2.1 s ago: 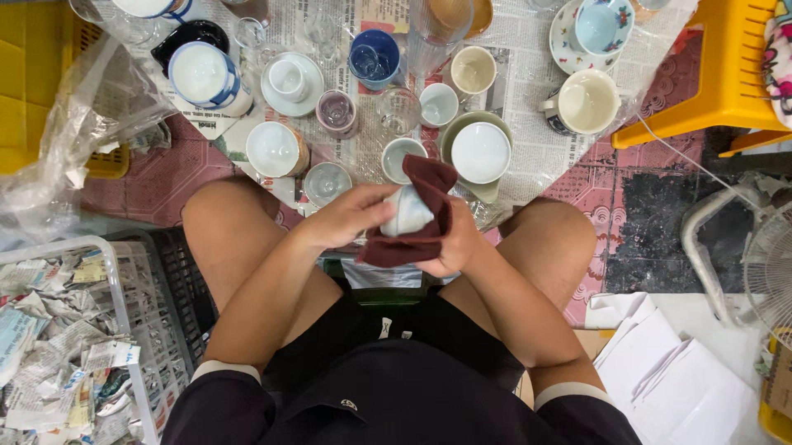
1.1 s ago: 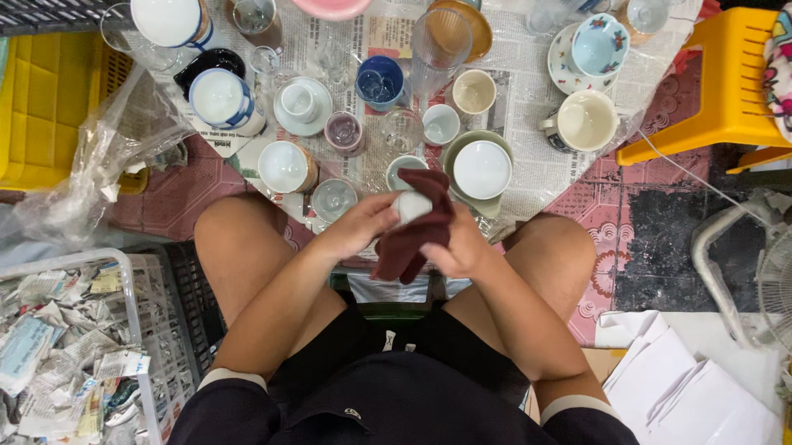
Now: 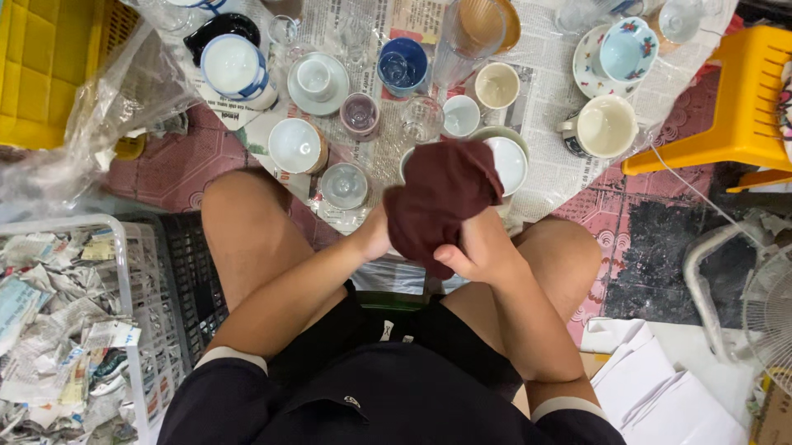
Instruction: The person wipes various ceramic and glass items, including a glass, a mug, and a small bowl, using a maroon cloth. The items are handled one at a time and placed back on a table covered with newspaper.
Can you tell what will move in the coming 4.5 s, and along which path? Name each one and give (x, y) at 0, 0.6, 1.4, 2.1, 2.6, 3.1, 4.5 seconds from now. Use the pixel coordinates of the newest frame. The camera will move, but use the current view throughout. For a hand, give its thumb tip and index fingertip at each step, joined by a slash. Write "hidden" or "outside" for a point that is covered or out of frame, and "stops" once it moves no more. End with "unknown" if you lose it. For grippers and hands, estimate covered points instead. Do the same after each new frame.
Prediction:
maroon cloth: (439, 200) (437, 189) (452, 191) (456, 196) (465, 195) (464, 193) (446, 198)
small white teacup with pale blue pattern: hidden hidden (429, 220) (425, 183) (430, 194) (428, 188) hidden
left hand: (412, 200)/(436, 197) (401, 195)/(424, 163) (435, 248)/(442, 183) (405, 187)/(423, 160) (427, 235)/(431, 158) (426, 204)/(436, 165) (403, 186)/(440, 188)
right hand: (444, 250)/(443, 189) (445, 221)/(442, 199) (463, 201)/(444, 195) (438, 224)/(451, 181) (481, 188)/(463, 160) (451, 221)/(461, 172) (407, 243)/(406, 191)

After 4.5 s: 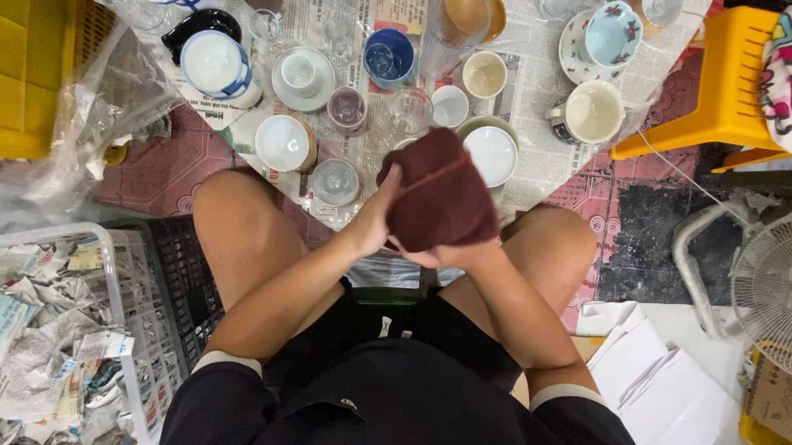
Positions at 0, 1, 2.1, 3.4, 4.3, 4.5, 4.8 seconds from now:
maroon cloth: (439, 192) (439, 206) (456, 159) (526, 260) (585, 243) (589, 240) (623, 229)
small white teacup with pale blue pattern: hidden (407, 226) (429, 202) (486, 177) (571, 118) (572, 119) (580, 121)
left hand: (396, 180)/(433, 182) (405, 192)/(421, 176) (422, 228)/(438, 227) (522, 217)/(533, 130) (601, 148)/(609, 92) (598, 149)/(604, 93) (605, 148)/(621, 91)
right hand: (401, 239)/(399, 185) (411, 240)/(405, 180) (423, 206)/(425, 168) (587, 256)/(520, 222) (643, 252)/(579, 206) (653, 248)/(591, 202) (709, 237)/(644, 190)

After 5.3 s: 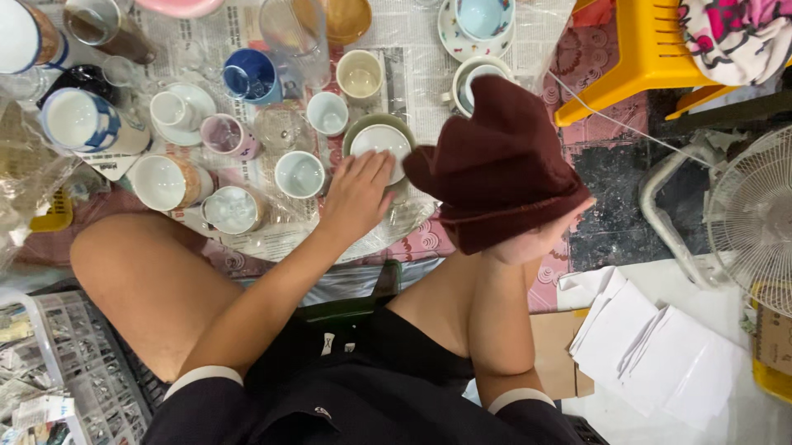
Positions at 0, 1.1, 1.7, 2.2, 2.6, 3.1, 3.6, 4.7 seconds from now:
maroon cloth: (501, 167) (244, 232) (192, 239) (227, 212) (223, 237) (219, 231) (248, 258) (218, 225)
shallow blue-patterned bowl with white inside: (380, 153) (204, 212) (237, 196) (227, 236) (210, 260) (183, 216) (224, 241) (204, 222)
left hand: (391, 193)/(391, 162) (187, 180)/(210, 184) (203, 191)/(235, 184) (199, 220)/(226, 214) (186, 265)/(197, 246) (120, 209)/(157, 202) (172, 237)/(189, 234) (157, 227)/(206, 234)
right hand: (592, 203)/(539, 133) (268, 308)/(240, 231) (184, 354)/(149, 294) (237, 259)/(220, 231) (233, 273)/(231, 251) (224, 256)/(217, 242) (240, 242)/(244, 217) (240, 261)/(226, 251)

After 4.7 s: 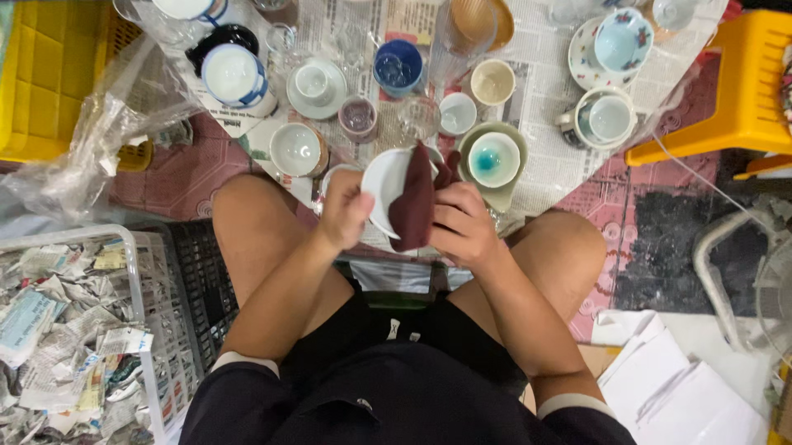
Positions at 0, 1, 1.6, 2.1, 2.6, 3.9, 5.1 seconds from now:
maroon cloth: (416, 198) (499, 217) (378, 203) (403, 207) (371, 222) (414, 233) (485, 178)
shallow blue-patterned bowl with white inside: (389, 193) (429, 200) (416, 225) (414, 249) (409, 266) (432, 204) hidden
left hand: (366, 189)/(382, 204) (401, 188)/(401, 209) (397, 209)/(415, 196) (400, 231)/(408, 181) (406, 241)/(420, 186) (400, 246)/(422, 215) (329, 177)/(345, 187)
right hand: (425, 235)/(421, 223) (467, 206)/(520, 190) (410, 201)/(400, 164) (457, 183)/(463, 166) (398, 273)/(386, 228) (495, 237)/(468, 224) (525, 175)/(523, 163)

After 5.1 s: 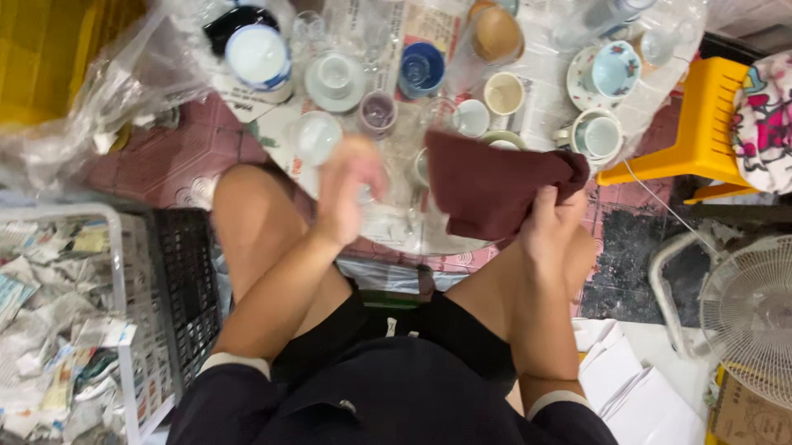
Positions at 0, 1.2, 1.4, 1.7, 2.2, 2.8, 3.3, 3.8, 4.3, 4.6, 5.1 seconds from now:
maroon cloth: (497, 185) (418, 206) (432, 205) (439, 197) (433, 197) (440, 209) (445, 189) (448, 189) (447, 199) (451, 192) (459, 211)
left hand: (362, 174)/(372, 185) (410, 174)/(418, 176) (414, 189)/(414, 175) (419, 199)/(412, 179) (418, 182)/(418, 163) (432, 193)/(416, 191) (419, 178)/(413, 173) (428, 193)/(420, 173) (439, 199)/(413, 190) (433, 196)/(426, 171) (441, 217)/(418, 206)
right hand: (537, 185)/(533, 173) (518, 221)/(498, 191) (469, 224)/(458, 200) (453, 210)/(457, 208) (451, 209)/(450, 207) (454, 201)/(455, 186) (458, 216)/(480, 179) (458, 206)/(464, 186) (466, 198)/(467, 188) (462, 198)/(468, 181) (475, 202)/(477, 187)

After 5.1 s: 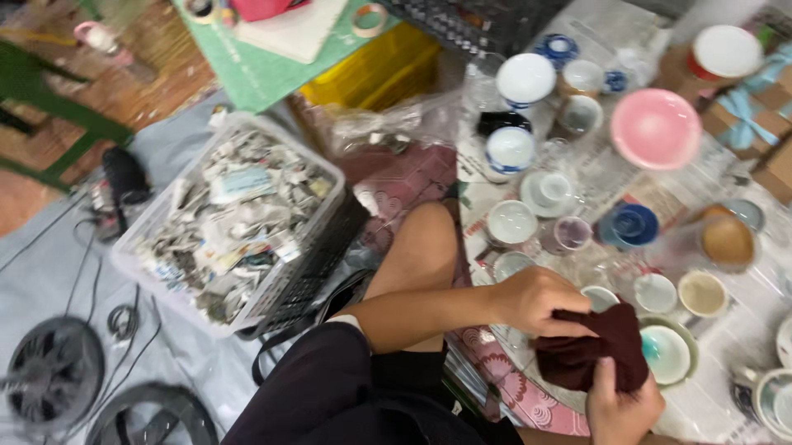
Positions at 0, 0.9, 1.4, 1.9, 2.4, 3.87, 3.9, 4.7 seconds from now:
maroon cloth: (594, 350) (585, 351) (592, 324) (571, 326) (580, 316) (575, 310) (574, 309) (560, 318)
left hand: (587, 339)/(571, 316) (582, 341)/(575, 319) (576, 318)/(590, 298) (576, 322)/(552, 303) (568, 319)/(551, 311) (571, 318)/(573, 284) (568, 315)/(568, 277) (551, 305)/(557, 292)
right hand: (606, 356)/(616, 345) (597, 354)/(609, 352) (585, 340)/(610, 334) (589, 339)/(593, 332) (590, 331)/(603, 325) (582, 326)/(585, 317) stops

